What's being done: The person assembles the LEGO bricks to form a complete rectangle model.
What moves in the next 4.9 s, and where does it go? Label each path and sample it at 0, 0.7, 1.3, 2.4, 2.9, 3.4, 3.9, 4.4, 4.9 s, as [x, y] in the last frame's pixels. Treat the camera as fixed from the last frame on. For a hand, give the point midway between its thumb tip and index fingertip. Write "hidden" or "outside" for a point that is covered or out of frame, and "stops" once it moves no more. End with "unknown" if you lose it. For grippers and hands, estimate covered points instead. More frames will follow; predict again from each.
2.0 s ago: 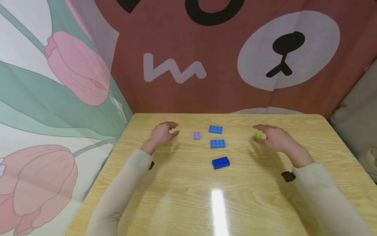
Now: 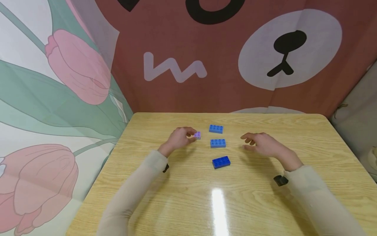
dark blue 2x4 LEGO brick: [221, 162] [221, 162] [221, 162] [221, 162] [221, 162] [223, 161] [226, 157] [231, 153] [233, 150]
left hand: [198, 136] [206, 138] [211, 140] [215, 143] [216, 143] [215, 144] [212, 145] stops
right hand: [244, 143] [238, 147] [233, 151] [227, 158] [227, 161] [229, 159] [233, 156] [238, 153] [239, 151]

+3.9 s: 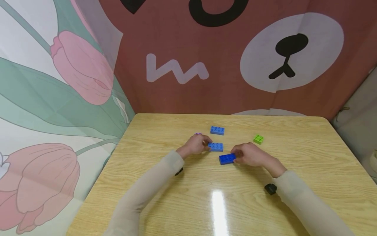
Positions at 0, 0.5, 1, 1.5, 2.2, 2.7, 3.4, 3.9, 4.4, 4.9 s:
dark blue 2x4 LEGO brick: [227, 159] [232, 155] [234, 152] stops
right hand: [234, 158] [239, 155] [241, 152] [239, 152] [238, 152] [237, 146] [232, 136] [230, 132] [227, 129] [225, 128]

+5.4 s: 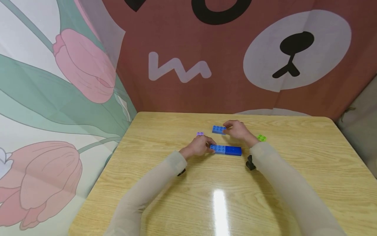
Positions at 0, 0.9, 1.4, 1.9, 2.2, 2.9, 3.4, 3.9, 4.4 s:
light blue 2x4 LEGO brick: [219, 130] [219, 130] [221, 131] [223, 131] [224, 131] [227, 134] [227, 139] [227, 144] [226, 147]
right hand: [224, 128] [223, 131] [225, 132] [227, 131] [228, 131] [231, 134] [231, 140] [231, 145] [230, 148]

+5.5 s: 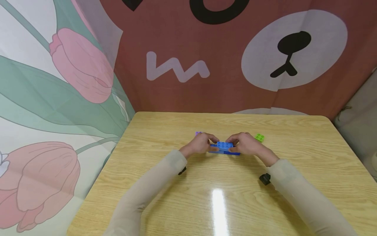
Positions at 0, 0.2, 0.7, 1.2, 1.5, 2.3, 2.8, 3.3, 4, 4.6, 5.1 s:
right hand: [229, 147] [229, 147] [229, 147] [229, 147] [229, 147] [230, 147] [230, 147] [230, 148] [232, 145] [239, 140] [246, 136]

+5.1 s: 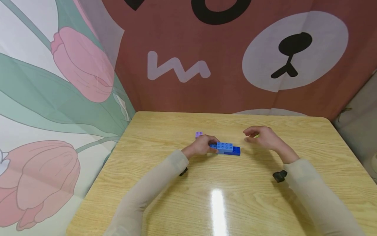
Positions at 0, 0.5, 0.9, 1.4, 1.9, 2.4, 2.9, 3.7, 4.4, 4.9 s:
lime green 2x2 LEGO brick: [260, 138] [260, 138] [260, 138] [260, 138] [259, 138] [259, 138] [255, 137] [245, 140] [239, 144] [237, 147]
right hand: [246, 137] [254, 134] [257, 133] [260, 134] [259, 137] [259, 137] [255, 136] [245, 140] [239, 145] [237, 147]

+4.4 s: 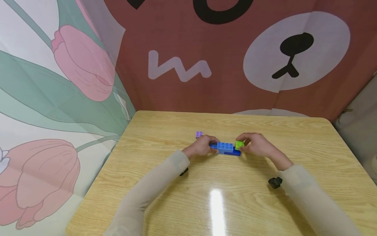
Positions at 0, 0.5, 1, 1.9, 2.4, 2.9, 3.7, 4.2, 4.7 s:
left hand: [221, 148] [221, 148] [221, 148] [221, 148] [221, 148] [221, 148] [211, 136] [204, 132] [203, 133]

